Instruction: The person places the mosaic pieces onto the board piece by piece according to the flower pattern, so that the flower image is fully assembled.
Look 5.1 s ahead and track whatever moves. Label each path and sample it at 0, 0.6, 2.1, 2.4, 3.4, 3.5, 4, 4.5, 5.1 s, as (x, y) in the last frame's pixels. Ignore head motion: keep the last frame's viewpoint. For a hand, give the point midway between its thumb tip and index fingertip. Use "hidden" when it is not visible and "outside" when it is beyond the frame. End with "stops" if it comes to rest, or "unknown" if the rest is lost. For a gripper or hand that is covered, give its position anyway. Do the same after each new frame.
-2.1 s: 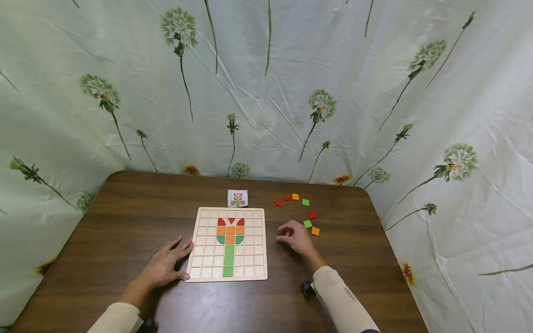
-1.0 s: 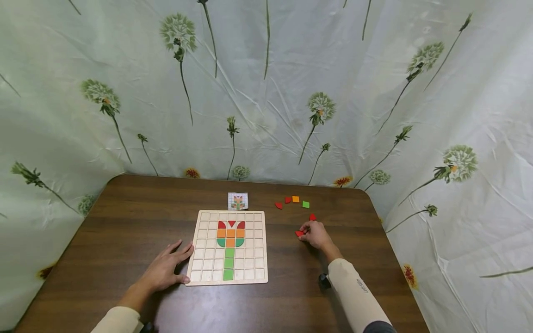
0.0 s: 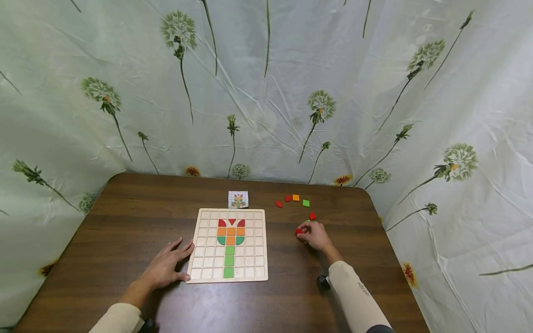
red quarter-circle tile: (300, 231) (289, 234) (249, 245) (243, 248) stops
right hand: (296, 236) (285, 236) (247, 244) (241, 247) (238, 250) (238, 250) (238, 250) (245, 246) (291, 225)

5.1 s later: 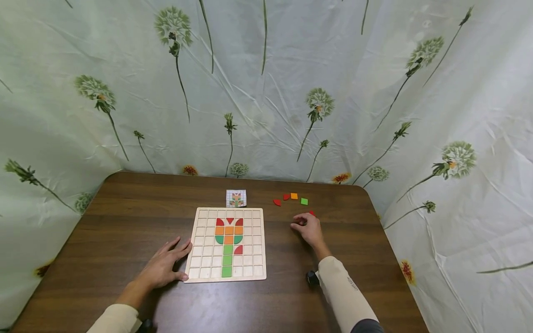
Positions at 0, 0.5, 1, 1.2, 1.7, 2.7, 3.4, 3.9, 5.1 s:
green square tile: (306, 222) (306, 222) (306, 222) (306, 221) (304, 222) (282, 226) (264, 236) (255, 242) (248, 249)
right hand: (290, 224) (304, 222) (304, 222) (304, 223) (301, 223) (280, 227) (261, 236) (253, 241) (244, 249)

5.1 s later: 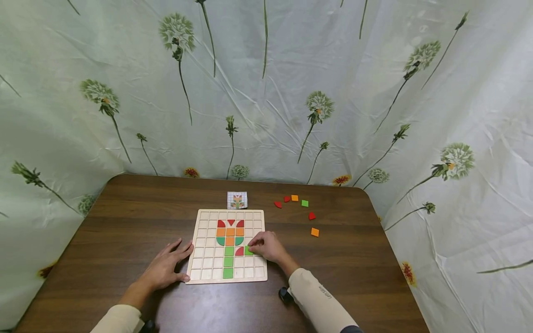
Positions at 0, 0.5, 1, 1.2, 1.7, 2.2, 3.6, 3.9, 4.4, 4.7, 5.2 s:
red quarter-circle tile: (278, 204) (278, 204) (278, 204) (278, 204) (278, 204) (278, 204) (276, 211) (273, 218) (265, 232) (259, 240) (252, 254)
right hand: (246, 250) (245, 250) (246, 250) (249, 248) (280, 228) (277, 209) (273, 214) (269, 221) (263, 234) (257, 243) (247, 256)

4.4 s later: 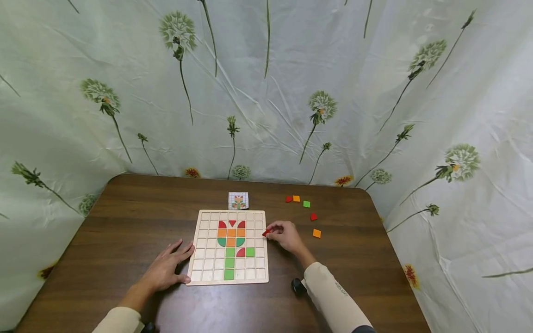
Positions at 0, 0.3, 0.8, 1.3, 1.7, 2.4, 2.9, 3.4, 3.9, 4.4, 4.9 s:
red quarter-circle tile: (266, 233) (260, 242) (253, 256) (250, 262) stops
right hand: (264, 235) (258, 244) (249, 257) (246, 263) (245, 264) (244, 266) (244, 265) (245, 264) (267, 237) (292, 204) (294, 200)

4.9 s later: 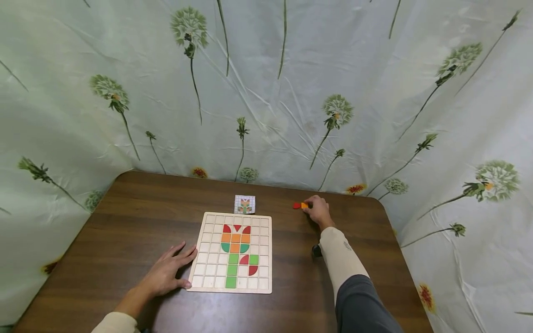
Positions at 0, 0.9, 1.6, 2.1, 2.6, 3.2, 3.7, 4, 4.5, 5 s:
orange square tile: (305, 205) (303, 215) (281, 235) (263, 249) (250, 260) (245, 268) stops
right hand: (302, 207) (301, 216) (279, 236) (261, 250) (249, 261) (243, 269) stops

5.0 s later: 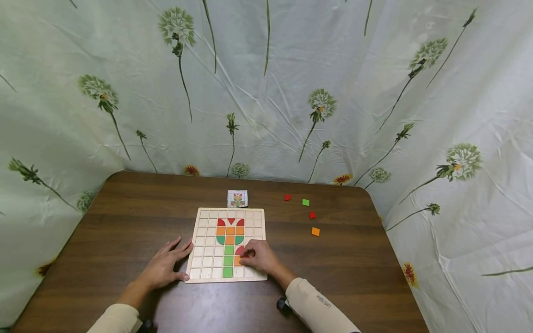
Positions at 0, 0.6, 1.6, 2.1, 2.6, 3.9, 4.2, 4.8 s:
orange square tile: (316, 231) (316, 231) (316, 231) (317, 231) (312, 231) (254, 235) (241, 239) (219, 250)
right hand: (237, 262) (248, 251) (313, 231) (314, 234) (311, 233) (252, 236) (239, 240) (218, 251)

